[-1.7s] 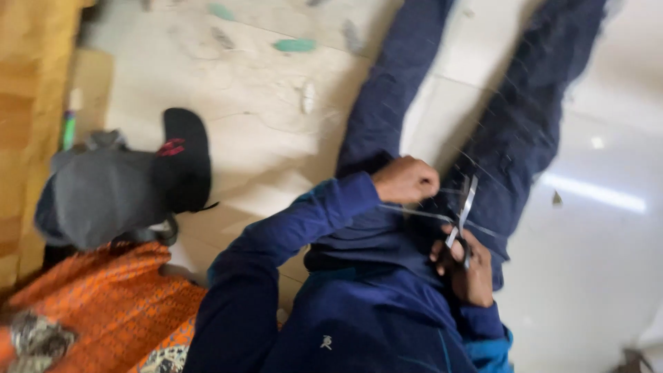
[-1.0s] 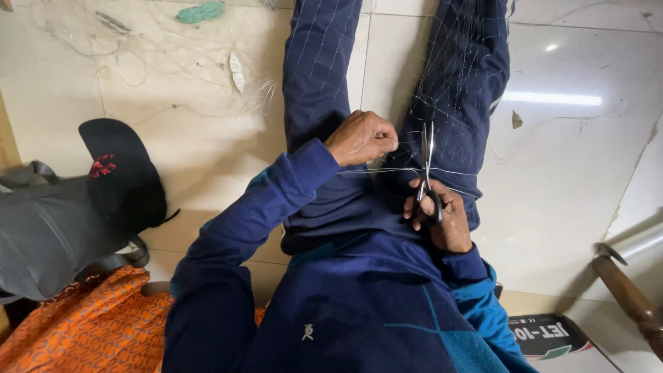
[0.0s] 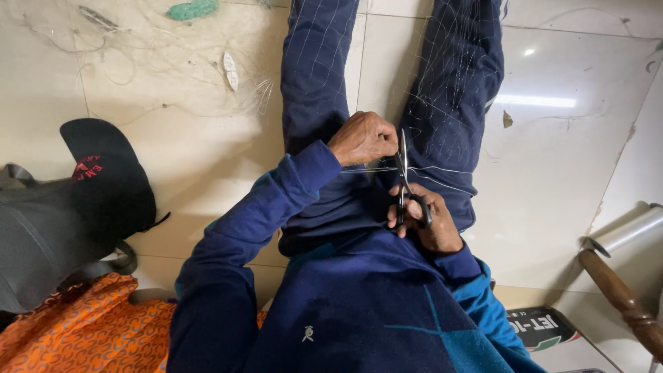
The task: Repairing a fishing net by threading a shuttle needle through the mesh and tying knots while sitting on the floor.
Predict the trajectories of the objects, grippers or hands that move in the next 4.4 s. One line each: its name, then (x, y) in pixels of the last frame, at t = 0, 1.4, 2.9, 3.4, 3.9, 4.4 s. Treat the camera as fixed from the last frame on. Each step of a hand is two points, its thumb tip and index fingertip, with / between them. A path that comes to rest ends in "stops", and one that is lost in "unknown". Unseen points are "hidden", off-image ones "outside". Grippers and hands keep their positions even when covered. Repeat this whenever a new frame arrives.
black-handled scissors: (404, 183) (404, 182) (397, 177) (399, 177) (438, 180) (435, 205)
clear nylon fishing net: (430, 91) (450, 54) (428, 94) (427, 96) (432, 96) (437, 98)
left hand: (393, 147)/(389, 153) (388, 142)/(385, 147) (385, 155)/(374, 159) (384, 154)/(378, 157) (380, 147)/(379, 150) (376, 145)/(370, 151)
right hand: (413, 201)/(393, 191) (402, 209)/(393, 191) (387, 208)/(394, 184) (387, 208)/(394, 185) (431, 207)/(426, 190) (430, 230)/(430, 213)

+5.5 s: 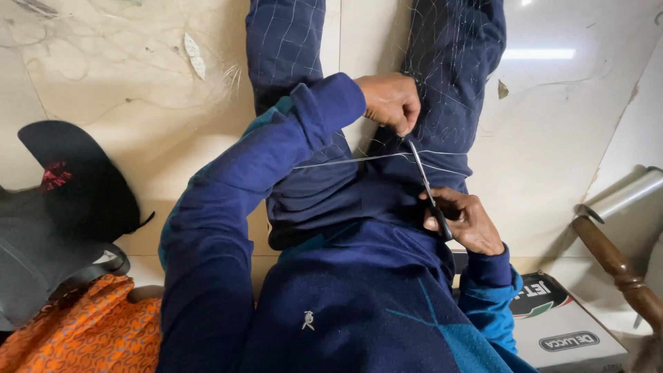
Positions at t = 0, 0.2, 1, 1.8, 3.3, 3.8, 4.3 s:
black-handled scissors: (428, 189) (425, 187) (424, 165) (426, 165) (422, 179) stops
clear nylon fishing net: (440, 67) (442, 66) (439, 56) stops
left hand: (401, 133)/(403, 132) (405, 129)/(408, 129) (417, 132)/(423, 132) (427, 136)/(431, 139) (426, 126)/(426, 132) stops
right hand: (423, 224)/(422, 198) (422, 223)/(423, 197) (421, 205)/(435, 175) (419, 200)/(436, 173) (412, 206)/(416, 186) stops

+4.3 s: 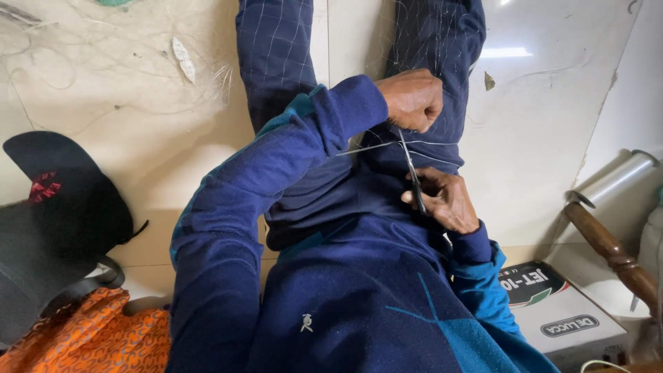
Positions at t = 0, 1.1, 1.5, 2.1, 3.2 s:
black-handled scissors: (411, 172) (489, 194) (494, 198) stops
clear nylon fishing net: (427, 50) (418, 59) (418, 59) (417, 44) (408, 51)
left hand: (418, 121)/(417, 127) (175, 150)/(167, 151) (276, 94)/(282, 90) (398, 104)/(396, 87) (325, 91)/(326, 89)
right hand: (403, 198)/(407, 179) (481, 208)/(487, 208) (486, 209)/(497, 208) (495, 151)/(493, 145) (453, 108)/(458, 110)

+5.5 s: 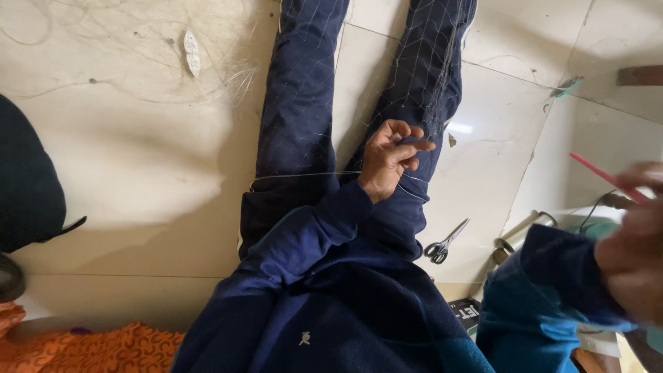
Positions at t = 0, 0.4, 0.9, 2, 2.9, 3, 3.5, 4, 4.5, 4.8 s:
pink shuttle needle: hidden (213, 236) (320, 266) (455, 35) (444, 82) (434, 91) (399, 130) (309, 238) (296, 245) (294, 240)
clear nylon fishing net: (428, 70) (432, 68) (424, 57) (430, 64) (419, 52) (423, 47) (430, 50) (433, 74) (431, 69) (431, 67)
left hand: (412, 150)/(405, 132) (412, 144)/(405, 133) (423, 149)/(419, 126) (425, 151)/(427, 134) (445, 164)/(445, 158) (445, 167)/(444, 161) (424, 158)/(429, 155) (396, 140)/(400, 135) (396, 134)/(396, 129) (399, 134)/(399, 128)

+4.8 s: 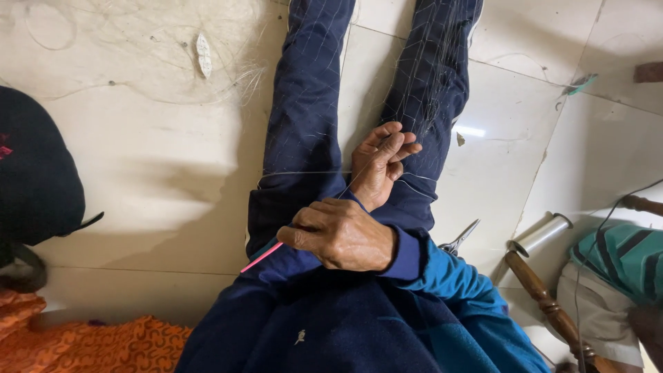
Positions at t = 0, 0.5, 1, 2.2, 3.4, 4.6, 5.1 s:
pink shuttle needle: (290, 238) (281, 242) (273, 238) (431, 134) (373, 290) (362, 297) (300, 248)
left hand: (397, 134)/(397, 129) (391, 134)/(393, 128) (391, 132)/(393, 127) (400, 144)/(401, 146) (398, 151)/(400, 150) (401, 161)/(397, 149) (396, 151)/(398, 149)
right hand: (298, 236)/(277, 233) (291, 238)/(270, 235) (281, 233)/(263, 232) (436, 131)/(433, 129) (371, 296)/(363, 292) (356, 299)/(349, 294) (316, 231)/(305, 224)

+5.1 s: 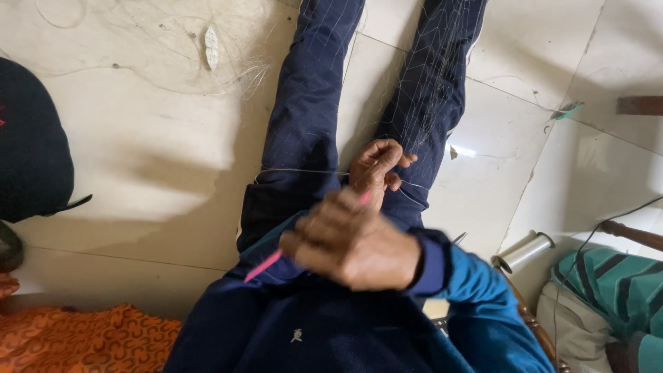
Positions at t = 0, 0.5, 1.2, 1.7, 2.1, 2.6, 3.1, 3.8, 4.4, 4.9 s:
pink shuttle needle: (302, 239) (448, 149) (399, 146) (372, 279) (386, 283) (360, 268) (473, 141) (408, 159) (362, 205) (365, 231)
left hand: (399, 153)/(401, 152) (400, 152)/(404, 155) (400, 155)/(402, 158) (400, 153)/(403, 154) (401, 165)/(404, 164) (400, 160)/(410, 155) (395, 157)/(410, 140) (400, 152)/(412, 148) (394, 152)/(405, 146) (391, 143)/(400, 153)
right hand: (319, 224)/(309, 215) (445, 144)/(437, 142) (397, 146)/(393, 134) (376, 272)/(360, 270) (382, 295)/(373, 295) (349, 277)/(338, 276) (480, 140)/(454, 142) (415, 160)/(403, 154) (365, 221)/(340, 207) (394, 249)/(350, 227)

